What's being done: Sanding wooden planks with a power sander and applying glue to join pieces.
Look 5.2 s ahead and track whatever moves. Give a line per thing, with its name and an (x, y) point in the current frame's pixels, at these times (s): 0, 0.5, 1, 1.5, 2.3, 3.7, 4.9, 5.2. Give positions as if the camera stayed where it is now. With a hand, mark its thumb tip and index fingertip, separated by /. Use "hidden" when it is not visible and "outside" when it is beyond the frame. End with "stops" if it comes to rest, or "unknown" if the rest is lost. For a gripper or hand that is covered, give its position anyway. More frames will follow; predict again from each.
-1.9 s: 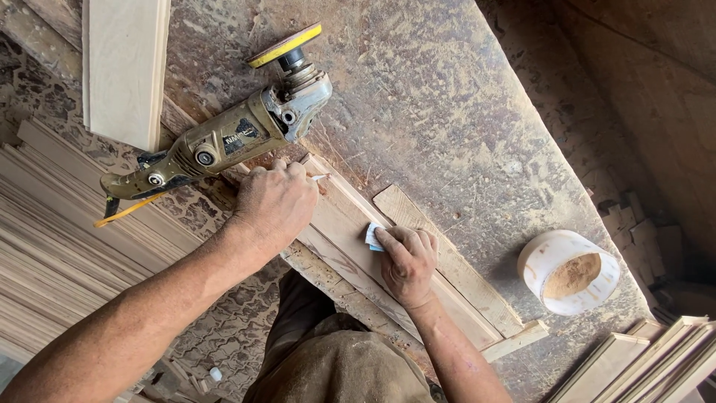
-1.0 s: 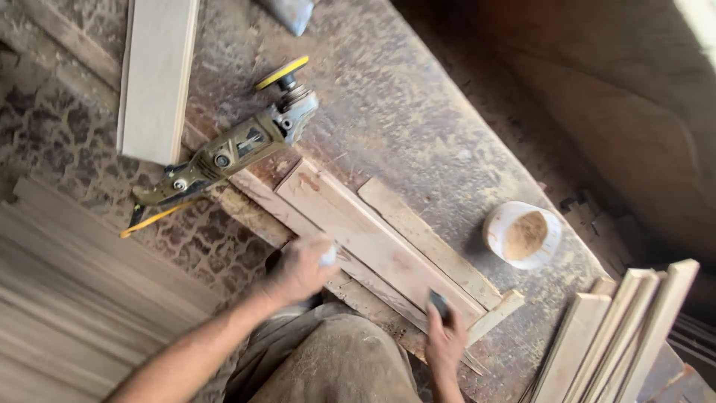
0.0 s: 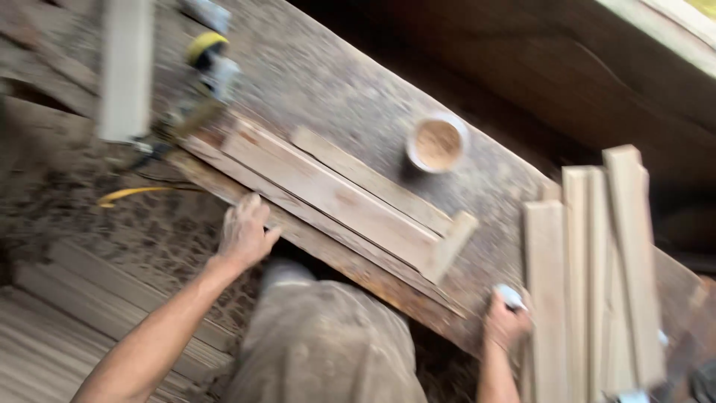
olive power sander with yellow disc: (199, 110) (199, 110) hidden hidden hidden (186, 106) (262, 215) (220, 187)
small white glue bottle: (509, 297) (512, 310) (459, 310) (392, 277) (392, 265) (497, 300) stops
left hand: (280, 231)/(267, 206) (237, 156)/(220, 145) (315, 221)/(301, 212) (409, 273)/(398, 265) (408, 262)/(399, 257) (194, 128)/(186, 103) (234, 261)/(241, 267) (199, 237)/(210, 255)
right hand: (495, 292)/(519, 291) (486, 290)/(515, 301) (454, 293)/(471, 285) (414, 291)/(416, 278) (429, 292)/(431, 281) (321, 262)/(334, 254) (251, 212)/(249, 210) (206, 189)/(214, 186)

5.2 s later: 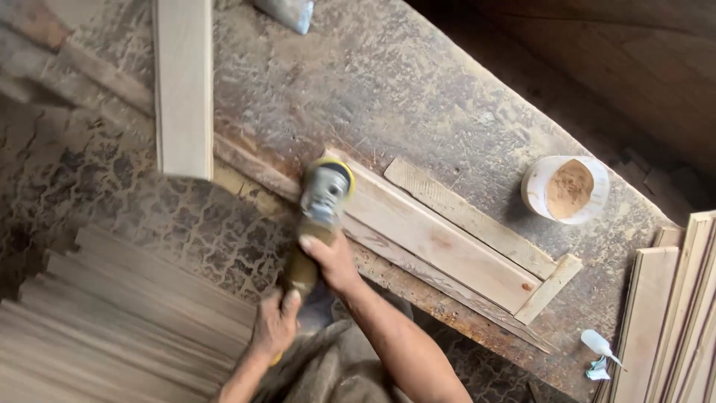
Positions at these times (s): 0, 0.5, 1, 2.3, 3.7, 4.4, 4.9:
olive power sander with yellow disc: (313, 233) (295, 222) (420, 289) (474, 317) (496, 340) (311, 239) (392, 288)
left hand: (296, 292)/(299, 300) (277, 282)/(283, 286) (386, 336)/(378, 330) (447, 360)/(425, 345) (457, 374)/(431, 361) (290, 296)/(296, 292) (362, 338)/(354, 327)
right hand: (311, 247)/(310, 234) (285, 235)/(293, 216) (429, 308)/(423, 289) (478, 329)/(458, 306) (497, 354)/(482, 328) (302, 255)/(308, 230) (390, 309)/(384, 291)

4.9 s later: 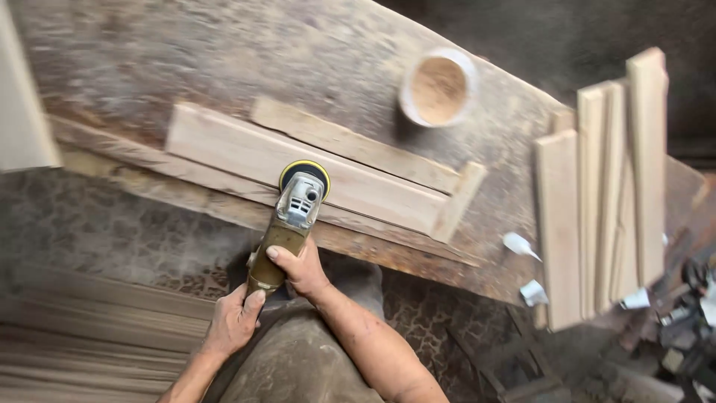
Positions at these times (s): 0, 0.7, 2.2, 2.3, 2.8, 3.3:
olive power sander with yellow disc: (285, 233) (345, 254) (350, 262) (320, 254) (159, 209) (198, 227)
left hand: (262, 290)/(265, 285) (315, 303)/(303, 299) (321, 306)/(309, 301) (288, 300)/(286, 291) (159, 271)/(181, 282) (195, 289)/(211, 301)
right hand: (271, 251)/(270, 237) (336, 267)/(324, 252) (343, 275)/(333, 255) (309, 267)/(302, 249) (136, 228)/(148, 206) (167, 244)/(178, 229)

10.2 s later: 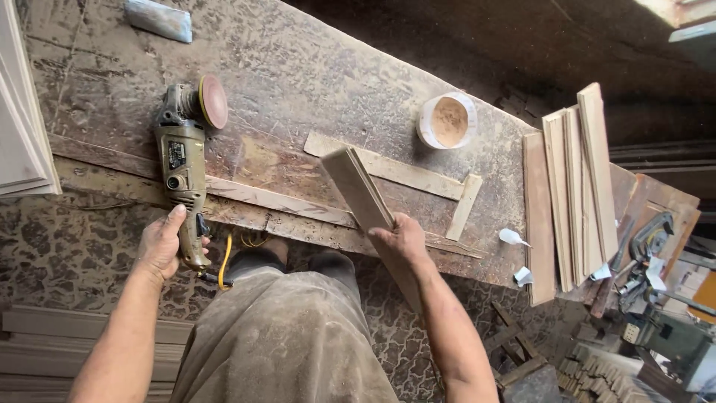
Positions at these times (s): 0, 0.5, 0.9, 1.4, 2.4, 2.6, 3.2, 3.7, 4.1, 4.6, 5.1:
olive power sander with yellow disc: (182, 166) (178, 167) (208, 180) stops
small white glue bottle: (511, 237) (511, 237) (511, 237) (511, 237) (399, 240) (360, 257) (357, 221) (388, 192) (387, 188) (406, 243) (419, 240)
pale wooden panel with dark central knot: (378, 229) (395, 189) (341, 192) stops
left hand: (182, 207)/(193, 218) (191, 209)/(184, 214) (271, 213)/(253, 200) (288, 185)/(256, 170) (431, 240)/(423, 234) (387, 252)/(375, 245) (383, 217)/(373, 204) (421, 190)/(408, 189) (421, 191)/(410, 187) (431, 243)/(423, 240) (445, 240)/(437, 241)
right hand: (372, 232)/(390, 216) (417, 205)/(409, 204) (374, 227)/(370, 237) (432, 232)/(442, 227) (467, 171)/(463, 168) (445, 128)/(442, 130) (458, 213)/(460, 212) (421, 253)/(447, 219) (421, 265)/(432, 225) (453, 265)/(468, 239) (470, 255)/(492, 233)

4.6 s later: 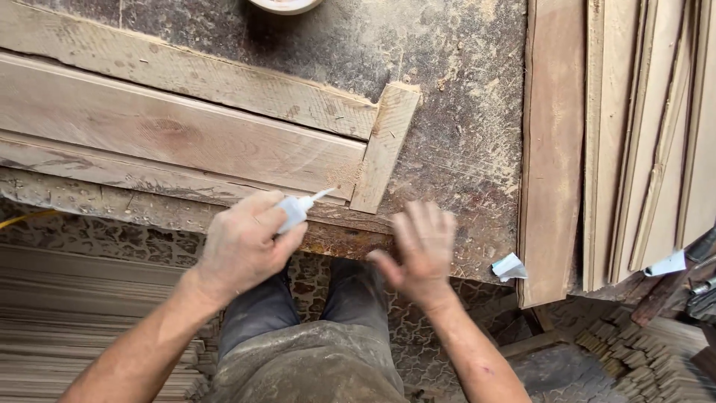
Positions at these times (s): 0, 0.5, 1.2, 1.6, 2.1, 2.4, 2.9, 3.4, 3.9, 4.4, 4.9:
small white glue bottle: (292, 212) (309, 210) (302, 210) (238, 197) (196, 178) (181, 179) (150, 197) (105, 213) (192, 254) (142, 219) (31, 50)
small folded light-blue sandpaper: (509, 268) (509, 268) (509, 268) (509, 268) (509, 268) (509, 268) (509, 268) (509, 268) (499, 262) (467, 244) hidden
left hand: (303, 223)/(290, 217) (322, 221)/(303, 224) (310, 220)/(295, 223) (228, 212)/(221, 221) (152, 183)/(140, 192) (129, 182)/(118, 187) (75, 201)/(62, 194) (41, 227)/(29, 223) (197, 269)/(190, 270) (131, 232)/(121, 231) outside
right hand: (368, 252)/(397, 210) (404, 236)/(446, 200) (406, 238)/(447, 200) (406, 236)/(446, 198) (392, 185)/(420, 143) outside outside (203, 149)/(180, 126) (478, 278)/(509, 265) (472, 247)/(471, 236) (175, 129)/(156, 116)

